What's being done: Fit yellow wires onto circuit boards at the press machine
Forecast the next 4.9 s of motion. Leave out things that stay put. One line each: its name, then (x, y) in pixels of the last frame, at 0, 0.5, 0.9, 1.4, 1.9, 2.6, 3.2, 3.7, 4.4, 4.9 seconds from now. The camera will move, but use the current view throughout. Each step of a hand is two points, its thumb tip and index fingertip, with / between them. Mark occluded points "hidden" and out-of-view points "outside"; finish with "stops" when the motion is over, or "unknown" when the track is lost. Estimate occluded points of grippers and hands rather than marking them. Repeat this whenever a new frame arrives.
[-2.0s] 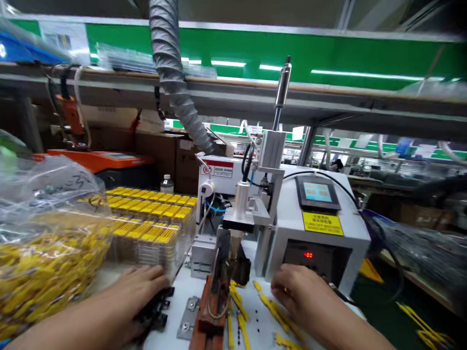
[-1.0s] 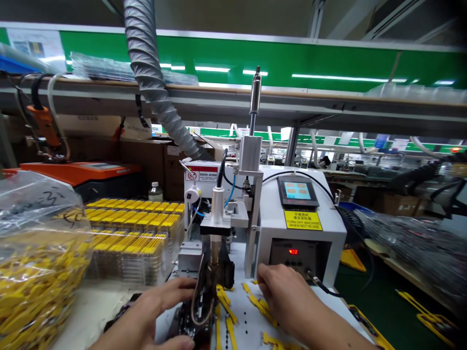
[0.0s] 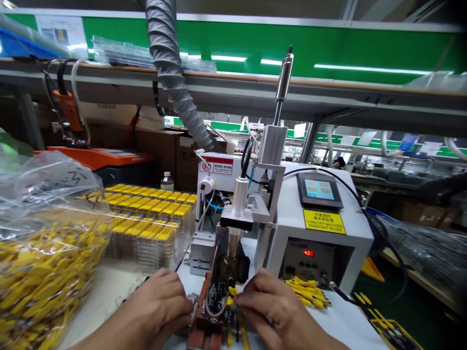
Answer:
left hand: (192, 313)/(191, 329) (196, 317)/(218, 294) (204, 320)/(232, 299) (209, 317)/(232, 305) (210, 318)/(233, 301) (208, 317)/(233, 301) (210, 316)/(229, 309) (214, 318)/(229, 301) (210, 317)/(224, 282) (211, 320)/(227, 283)
right hand: (245, 305)/(229, 310) (246, 309)/(231, 309) (245, 310)/(232, 310) (243, 310)/(228, 303) (246, 311)/(231, 306) (253, 306)/(232, 304) stops

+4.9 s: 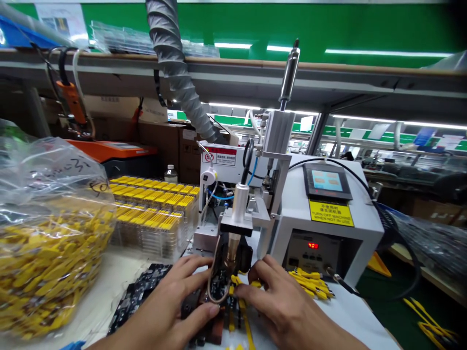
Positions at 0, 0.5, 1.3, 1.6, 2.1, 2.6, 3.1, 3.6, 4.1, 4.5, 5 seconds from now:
black circuit board: (219, 287) (218, 288) (220, 285) (219, 289) (218, 298) (215, 306) stops
short flat yellow wire: (234, 291) (234, 290) (235, 289) (245, 292) (245, 301) (247, 308) stops
short flat yellow wire: hidden hidden hidden hidden hidden (261, 274) (248, 289) (236, 289) stops
left hand: (213, 306)/(229, 271) (211, 304)/(231, 271) (208, 307)/(225, 274) (209, 308)/(224, 270) (214, 309)/(221, 280) (214, 326)/(225, 288) (207, 324)/(222, 287) (209, 318)/(224, 285) (211, 323)/(226, 286) (210, 320)/(233, 295) (209, 319)/(228, 277)
right hand: (256, 297)/(234, 297) (252, 298)/(235, 299) (251, 295)/(233, 294) (252, 299)/(242, 289) (267, 309)/(252, 297) (269, 279)/(258, 281) (253, 291)/(240, 297) (249, 291)/(234, 293) (248, 296)/(231, 297) (253, 299)/(228, 301) (252, 296)/(233, 297)

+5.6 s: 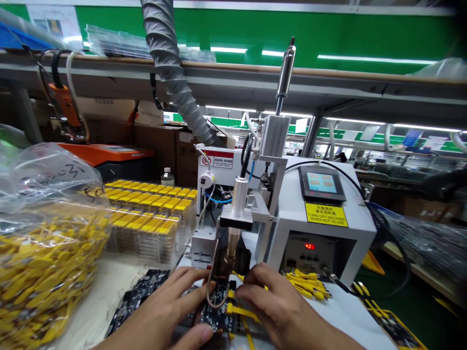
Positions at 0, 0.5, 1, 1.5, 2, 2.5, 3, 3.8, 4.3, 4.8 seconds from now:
short flat yellow wire: hidden hidden hidden hidden hidden hidden hidden (258, 288) (238, 294) (233, 294)
left hand: (211, 330)/(226, 285) (222, 336)/(232, 277) (211, 331)/(224, 286) (209, 330)/(224, 283) (206, 330)/(223, 287) unknown
right hand: (249, 297)/(231, 298) (252, 296)/(233, 299) (254, 297)/(234, 299) (250, 300)/(233, 298) (240, 295)/(236, 302) (258, 276)/(253, 289) (278, 290)/(277, 298) (267, 298)/(254, 291) (255, 300)/(243, 297) (247, 301)/(228, 300)

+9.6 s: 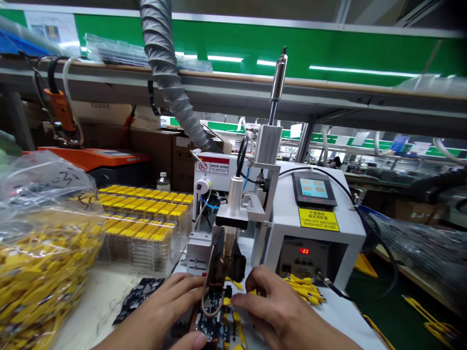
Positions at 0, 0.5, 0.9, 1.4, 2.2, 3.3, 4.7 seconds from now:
short flat yellow wire: (228, 301) (228, 301) (228, 300) (228, 301) (228, 300) (230, 303) (241, 298)
left hand: (207, 338)/(223, 291) (206, 342)/(222, 295) (206, 339)/(219, 295) (205, 338)/(224, 295) (201, 338)/(220, 293) (205, 342)/(221, 295) (208, 328)/(218, 289)
right hand: (248, 307)/(229, 303) (246, 305)/(228, 305) (245, 303)/(227, 305) (245, 303)/(229, 308) (240, 305)/(228, 308) (246, 305)/(234, 310) (267, 269)/(261, 277)

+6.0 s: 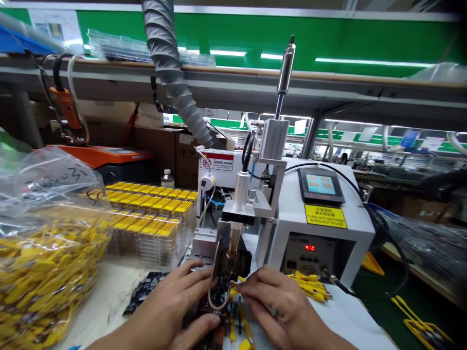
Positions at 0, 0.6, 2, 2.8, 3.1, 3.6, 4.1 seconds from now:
black circuit board: (217, 299) (218, 297) (219, 294) stops
left hand: (207, 317)/(223, 285) (203, 315)/(228, 285) (205, 311)/(235, 297) (213, 309)/(241, 295) (212, 308)/(238, 287) (211, 315)/(225, 293) (209, 308)/(237, 290)
right hand: (252, 298)/(234, 297) (250, 304)/(234, 303) (249, 304)/(230, 301) (247, 302)/(231, 302) (248, 303)/(233, 302) (251, 303)/(232, 303) (246, 308)/(234, 303)

